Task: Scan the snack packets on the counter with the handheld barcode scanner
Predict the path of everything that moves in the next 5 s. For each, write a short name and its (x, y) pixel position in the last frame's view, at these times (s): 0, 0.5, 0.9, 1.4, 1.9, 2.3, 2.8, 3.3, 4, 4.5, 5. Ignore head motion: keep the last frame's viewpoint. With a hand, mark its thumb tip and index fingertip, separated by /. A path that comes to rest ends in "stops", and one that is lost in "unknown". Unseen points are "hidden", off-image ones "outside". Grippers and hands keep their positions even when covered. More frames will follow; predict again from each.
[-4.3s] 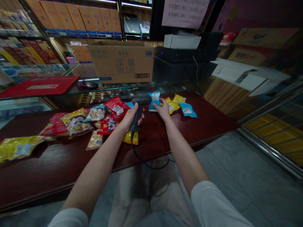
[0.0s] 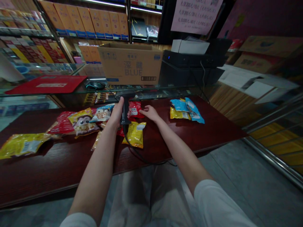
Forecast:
black handheld barcode scanner: (131, 107) (129, 106) (143, 114) (144, 114) (140, 115) (142, 114) (143, 118) (131, 108) (141, 110) (146, 114) (138, 109)
red snack packet: (135, 110) (150, 103) (165, 102) (164, 103) (171, 99) (179, 99) (173, 109) stops
yellow snack packet: (135, 134) (135, 134) (135, 134) (135, 134) (135, 134) (135, 134) (150, 126) (145, 115) (162, 102) (162, 103) (187, 100)
right hand: (140, 111)/(144, 108) (149, 111)/(155, 103) (164, 107)/(168, 102) (164, 108)/(166, 103) (170, 103)/(174, 99) (182, 102)/(187, 100) (175, 103)/(175, 99) (147, 117)/(151, 111) (163, 108)/(167, 104) (162, 110)/(165, 105) (187, 102)/(194, 99)

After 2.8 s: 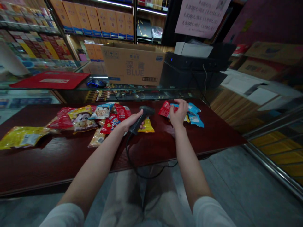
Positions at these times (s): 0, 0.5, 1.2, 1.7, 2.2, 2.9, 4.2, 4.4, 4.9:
black handheld barcode scanner: (141, 119) (130, 108) (140, 110) (144, 114) (137, 109) (109, 102) (123, 98) (126, 97) (137, 112)
yellow snack packet: (147, 126) (144, 116) (161, 103) (161, 104) (187, 102) (186, 104) (188, 108) stops
red snack packet: (123, 112) (123, 112) (123, 112) (123, 112) (123, 112) (123, 112) (123, 112) (136, 104) (159, 101)
yellow cartoon-face snack packet: (82, 119) (82, 119) (82, 119) (82, 119) (82, 119) (77, 114) (108, 120) stops
left hand: (143, 107)/(146, 117) (127, 96)/(137, 105) (138, 100)/(145, 109) (145, 104)/(149, 115) (138, 99)/(142, 109) (118, 101)/(115, 104) (124, 94)/(132, 99) (129, 94)/(135, 98) (142, 100)/(145, 109)
right hand: (174, 105)/(174, 101) (146, 117)/(150, 112) (162, 110)/(166, 106) (161, 111)/(165, 106) (186, 104)/(194, 102) (184, 107)/(189, 101) (146, 116)/(145, 110) (143, 116)/(144, 115) (159, 109)/(165, 101)

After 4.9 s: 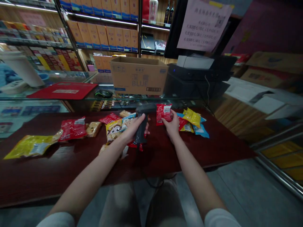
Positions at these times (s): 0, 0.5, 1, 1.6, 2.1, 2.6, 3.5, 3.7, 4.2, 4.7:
black handheld barcode scanner: (142, 123) (146, 125) (146, 126) (140, 126) (138, 125) (130, 122) (146, 129) (146, 129) (150, 131) (143, 126)
red snack packet: (164, 114) (163, 112) (163, 111) (190, 107) (179, 114) (170, 114) stops
red cartoon snack packet: (137, 144) (137, 144) (137, 144) (137, 144) (137, 144) (139, 136) (187, 122) (186, 122) (184, 123) (194, 129)
left hand: (147, 112)/(150, 119) (146, 117)/(152, 125) (147, 118)/(153, 126) (141, 116)/(145, 125) (140, 114)/(142, 125) (131, 109)/(134, 126) (148, 120)/(152, 130) (148, 120)/(153, 131) (151, 123)/(156, 132) (146, 119)/(147, 126)
right hand: (162, 118)/(168, 111) (162, 119)/(166, 113) (162, 118)/(167, 112) (195, 106)/(196, 103) (178, 112)/(179, 105) (143, 133)/(147, 130) (189, 112)/(179, 110) (189, 113)/(184, 110) (188, 113)/(183, 110) unknown

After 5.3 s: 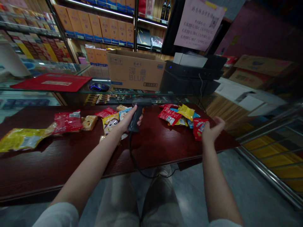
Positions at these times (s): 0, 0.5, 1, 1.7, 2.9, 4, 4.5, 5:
black handheld barcode scanner: (137, 114) (138, 107) (124, 111) (132, 116) (127, 115) (116, 113) (129, 115) (132, 118)
small clear biscuit packet: hidden hidden (135, 121) (160, 108) (171, 100) (177, 108) stops
blue and white cartoon snack packet: (125, 113) (125, 113) (125, 113) (125, 113) (125, 113) (144, 105) (161, 103) (159, 105)
left hand: (139, 103)/(141, 114) (137, 96)/(140, 111) (123, 100)/(127, 116) (133, 108)/(135, 122) (128, 105)/(131, 117) (117, 101)/(120, 112) (129, 107)/(136, 115) (133, 109)/(139, 117)
right hand: (206, 122)/(213, 118) (154, 122)/(156, 119) (137, 125)/(141, 115) (164, 106)/(156, 111) (171, 103)/(174, 101) (148, 112)/(155, 106) (160, 109)/(161, 109) (158, 111)/(152, 107)

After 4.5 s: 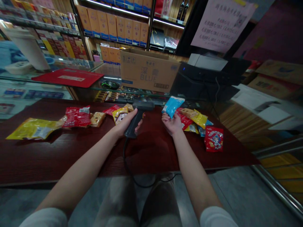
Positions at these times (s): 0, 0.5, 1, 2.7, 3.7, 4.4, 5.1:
black handheld barcode scanner: (137, 116) (140, 120) (142, 122) (141, 110) (141, 120) (144, 122) (141, 118)
blue and white cartoon snack packet: (172, 107) (170, 109) (169, 109) (211, 122) stops
yellow cartoon-face snack packet: (121, 115) (121, 115) (121, 115) (145, 119) (182, 113) (176, 111) (200, 119)
left hand: (139, 107)/(144, 116) (143, 110)/(147, 119) (145, 113)/(148, 123) (141, 101)/(148, 110) (143, 110)/(149, 119) (146, 112)/(151, 122) (142, 109)/(148, 118)
right hand: (170, 112)/(171, 113) (168, 114)/(161, 109) (167, 114)/(163, 114) (146, 118)/(148, 115) (178, 110)/(169, 107) (173, 110)/(166, 107) (205, 116)/(201, 112)

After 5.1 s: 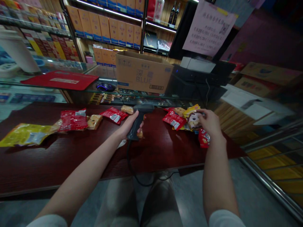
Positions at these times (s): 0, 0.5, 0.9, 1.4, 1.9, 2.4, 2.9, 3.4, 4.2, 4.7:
black handheld barcode scanner: (138, 119) (135, 120) (126, 113) (130, 115) (138, 121) (130, 116) (119, 111) (122, 116) (138, 118) (141, 121)
yellow cartoon-face snack packet: (193, 117) (188, 131) (189, 137) stops
clear biscuit packet: (140, 134) (140, 134) (134, 131) (165, 112) (164, 112) (178, 112) (199, 125) (201, 133) stops
small clear biscuit packet: (127, 110) (127, 110) (127, 110) (127, 110) (127, 110) (127, 110) (127, 110) (134, 109) (162, 110) (161, 111)
red snack packet: (115, 115) (115, 115) (115, 115) (115, 115) (115, 115) (115, 115) (115, 115) (128, 119) stops
left hand: (139, 110)/(145, 119) (137, 106)/(143, 116) (126, 101)/(132, 112) (131, 104)/(138, 113) (140, 111)/(144, 121) (136, 109)/(136, 115) (124, 106)/(122, 112) (126, 107)/(125, 116) (142, 112)/(146, 117) (144, 112)/(147, 122)
right hand: (198, 115)/(194, 111) (191, 126)/(188, 122) (136, 135)/(137, 127) (165, 116)/(173, 114) (163, 116)/(172, 113) (176, 117)/(185, 112) (199, 125)/(207, 120) (138, 113)/(139, 105) (163, 118)/(166, 108) (162, 118)/(163, 109)

